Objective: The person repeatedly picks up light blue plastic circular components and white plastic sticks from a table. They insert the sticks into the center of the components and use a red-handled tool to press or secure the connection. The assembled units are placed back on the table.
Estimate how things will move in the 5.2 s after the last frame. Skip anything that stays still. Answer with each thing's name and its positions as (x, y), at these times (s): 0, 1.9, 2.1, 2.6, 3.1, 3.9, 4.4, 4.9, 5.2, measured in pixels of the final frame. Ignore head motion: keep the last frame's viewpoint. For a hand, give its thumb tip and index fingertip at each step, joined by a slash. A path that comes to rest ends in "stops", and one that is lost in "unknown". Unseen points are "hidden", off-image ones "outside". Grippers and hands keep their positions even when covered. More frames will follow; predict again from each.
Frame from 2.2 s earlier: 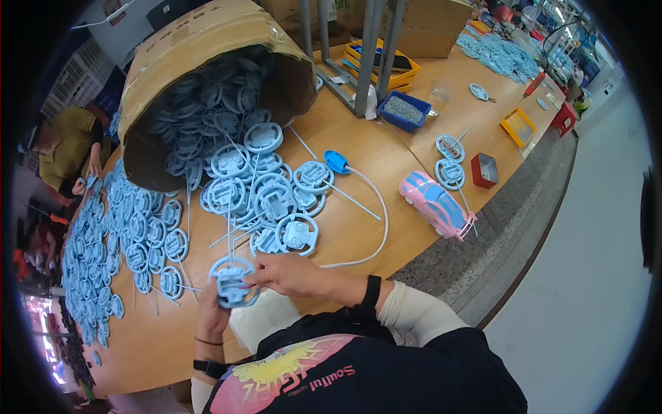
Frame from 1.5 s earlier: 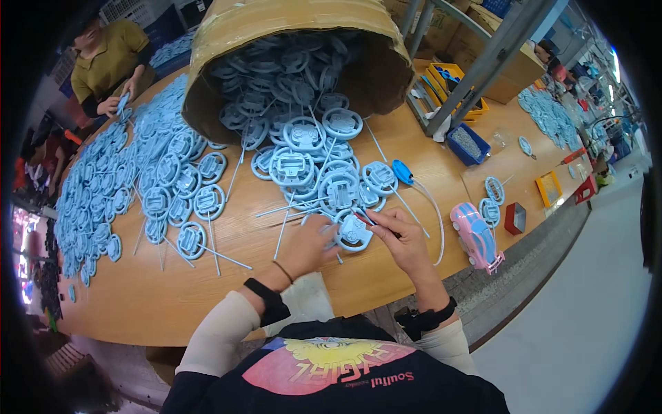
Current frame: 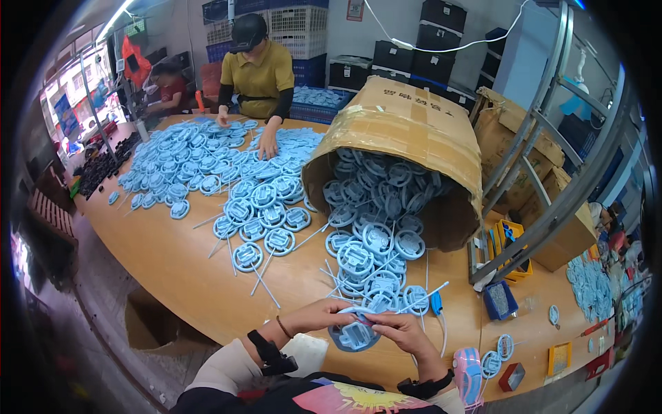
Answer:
red-handled tool: (366, 321) (379, 326) (377, 328) (344, 335) (338, 327) (328, 328) (395, 314) (374, 326) (349, 330)
light blue wheel with stick: (356, 318) (356, 318) (351, 320) (327, 326) (335, 319) (332, 325) (252, 194) hidden hidden
light blue wheel with stick: (381, 300) (381, 300) (381, 300) (381, 300) (381, 300) (381, 300) (381, 319) (362, 328) (341, 313)
left hand: (354, 319)/(361, 320) (278, 228)/(291, 231) (340, 317)/(329, 317) (315, 314)/(316, 311) (323, 301)/(329, 296) (315, 303)/(329, 312) (320, 271)/(330, 285) (353, 330)/(356, 330) (330, 303)/(337, 304)
right hand: (375, 329)/(369, 315) (380, 335)/(379, 323) (381, 336)/(381, 324) (350, 345)/(346, 333) (347, 339)/(340, 327) (338, 338)/(330, 327) (397, 321)/(399, 312) (374, 330)/(375, 321) (359, 340)/(353, 328)

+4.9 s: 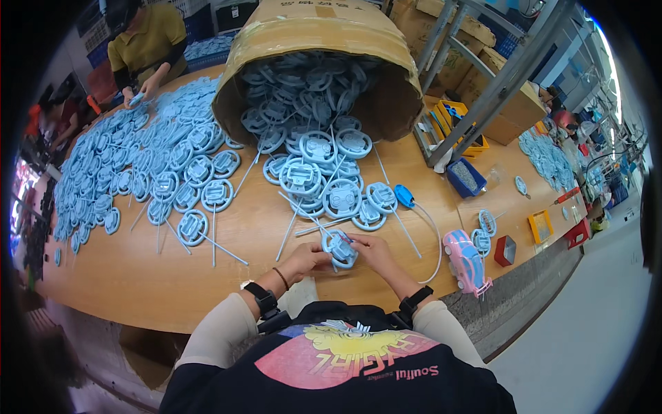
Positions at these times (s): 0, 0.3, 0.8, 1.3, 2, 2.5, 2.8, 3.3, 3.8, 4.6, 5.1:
red-handled tool: (350, 241) (328, 256) (327, 256) (301, 260) (332, 244) (319, 245) (324, 250) (299, 259) (332, 244) (320, 228) (330, 234)
light blue wheel with stick: (339, 248) (312, 241) (321, 250) (296, 252) hidden hidden hidden hidden hidden hidden hidden
light blue wheel with stick: (300, 177) (300, 177) (300, 177) (300, 177) (298, 177) (312, 234) (322, 239) (302, 254) hidden hidden hidden
light blue wheel with stick: (318, 147) (318, 147) (318, 147) (318, 147) (318, 147) (318, 147) (318, 147) (318, 147) (318, 147) (301, 215) (328, 228)
left hand: (330, 254)/(333, 253) (295, 236)/(302, 233) (295, 239)/(305, 240) (276, 238)/(296, 243) (280, 165)/(282, 173) (296, 234)/(302, 236) (299, 233)/(308, 234) (274, 238)/(292, 241) (292, 141)/(278, 143) (283, 215)/(288, 209) (306, 222)/(313, 211)
right hand: (351, 246)/(348, 236) (343, 262)/(332, 252) (339, 264)/(328, 253) (313, 267)/(301, 256) (338, 252)/(329, 239) (331, 253)/(323, 242) (336, 258)/(326, 246) (314, 267)/(304, 257) (335, 252)/(326, 239) (331, 238)/(323, 224) (343, 242)/(335, 231)

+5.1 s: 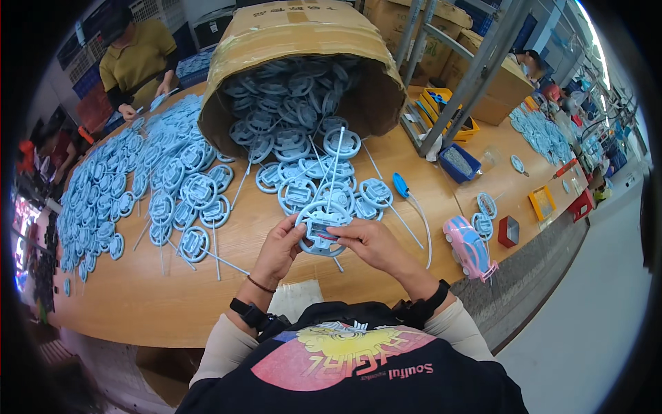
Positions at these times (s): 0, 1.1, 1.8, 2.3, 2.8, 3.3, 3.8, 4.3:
red-handled tool: (327, 235) (333, 245) (354, 254) (328, 207) (313, 230) (321, 241) (314, 244) (312, 243)
light blue wheel with stick: hidden hidden hidden (299, 162) (308, 226) (313, 233) (308, 236) (308, 235)
left hand: (302, 226)/(308, 214) (197, 196)/(217, 193) (304, 124)/(294, 115) (282, 168)/(285, 164) (290, 225)/(297, 214) (293, 227)/(307, 223) (287, 231)/(299, 224) (288, 229)/(302, 224)
right hand: (340, 242)/(331, 231) (336, 253)/(327, 241) (357, 261)/(351, 247) (335, 216)/(327, 201) (330, 235)/(318, 224) (333, 248)/(324, 239) (326, 250)/(315, 239) (325, 251)/(315, 242)

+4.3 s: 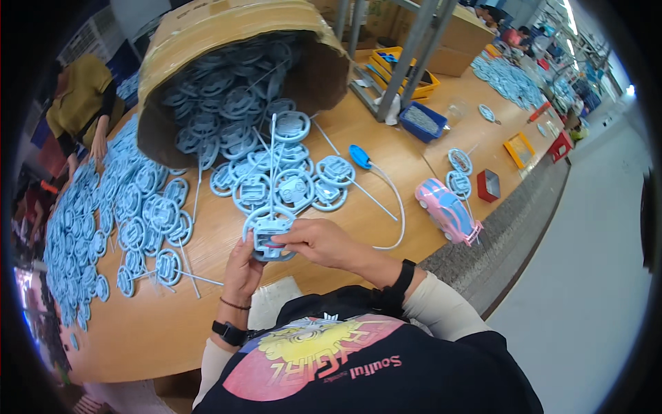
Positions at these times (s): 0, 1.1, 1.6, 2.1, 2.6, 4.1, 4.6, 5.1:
red-handled tool: (274, 244) (304, 227) (284, 278) (281, 231) (279, 240) (294, 237) (312, 233) (262, 242)
light blue wheel with stick: (253, 193) (259, 191) (280, 263) (277, 217) (268, 230) (117, 181) hidden hidden
light blue wheel with stick: (250, 207) (250, 207) (250, 207) (250, 207) (250, 207) (250, 207) (231, 224) (238, 241)
left hand: (248, 233)/(263, 224) (247, 195)/(238, 189) (275, 246)/(278, 233) (262, 238)/(261, 218) (247, 237)/(255, 228) (167, 221)/(168, 206) (231, 226)/(229, 215) (226, 241)/(234, 233)
right hand: (290, 250)/(277, 242) (312, 235)/(301, 221) (302, 275)/(284, 269) (295, 239)/(281, 224) (299, 241)/(283, 236) (304, 244)/(292, 233) (321, 238)/(308, 227) (282, 244)/(266, 237)

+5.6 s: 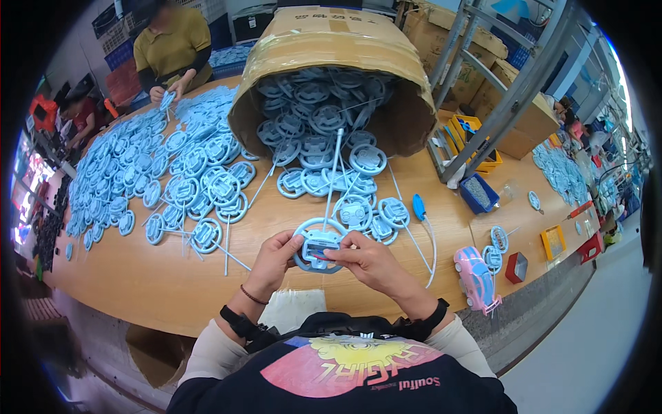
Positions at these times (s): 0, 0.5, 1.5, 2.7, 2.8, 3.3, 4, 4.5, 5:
red-handled tool: (325, 256) (314, 261) (378, 254) (343, 268) (343, 268) (345, 271) (353, 278) (383, 262) (378, 263)
light blue wheel with stick: (353, 213) (353, 213) (353, 209) (338, 259) (338, 259) (342, 263) (291, 263) hidden hidden
light blue wheel with stick: (393, 212) (393, 212) (393, 212) (393, 212) (393, 212) (393, 212) (393, 212) (393, 212) (359, 234)
left hand: (299, 237)/(309, 235) (288, 238)/(310, 240) (371, 219)/(361, 196) (318, 249)/(325, 245) (319, 249)/(326, 245) (320, 250)/(328, 246) (269, 249)/(282, 248) (372, 194)/(369, 187) (370, 233)/(360, 212)
right hand: (340, 263)/(327, 255) (330, 266)/(318, 260) (386, 266)/(384, 250) (360, 275)/(349, 268) (360, 275)/(348, 268) (361, 278)/(350, 270) (361, 286)/(350, 278) (390, 274)/(385, 257) (386, 275)/(382, 261)

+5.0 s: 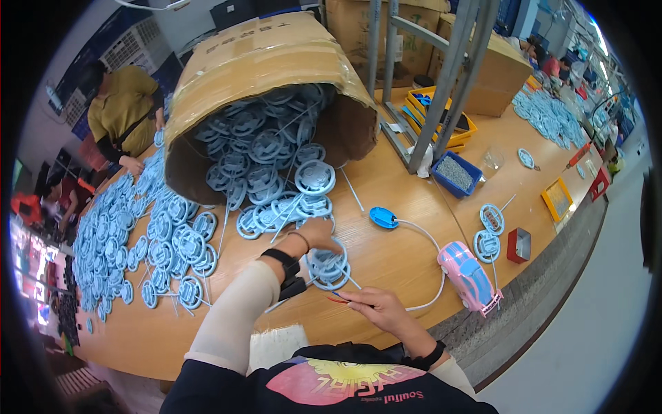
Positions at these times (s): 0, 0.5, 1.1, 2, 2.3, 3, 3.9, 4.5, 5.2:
red-handled tool: (339, 297) (331, 305) (331, 302) (294, 306) (295, 303) (290, 309) (321, 255) (320, 274) (290, 301)
light blue wheel with stick: (327, 259) (316, 319) (320, 327) (282, 287) (285, 292) (286, 296) hidden hidden hidden
light blue wheel with stick: (329, 274) (329, 274) (329, 274) (329, 274) (329, 274) (329, 274) (324, 270) (320, 287) (282, 285)
left hand: (339, 254)/(327, 232) (318, 312)/(304, 280) (319, 328)/(305, 311) (262, 290)/(270, 278) (264, 292)/(272, 280) (262, 299)/(271, 287) (255, 281)/(276, 282) (315, 295)/(304, 274) (261, 300)/(265, 289)
right hand: (351, 307)/(342, 294) (343, 311)/(332, 299) (346, 306)/(334, 296) (316, 308)/(298, 300) (318, 305)/(300, 299) (308, 313)/(295, 306) (329, 260)/(325, 252) (326, 279)/(319, 272) (309, 301)/(291, 297)

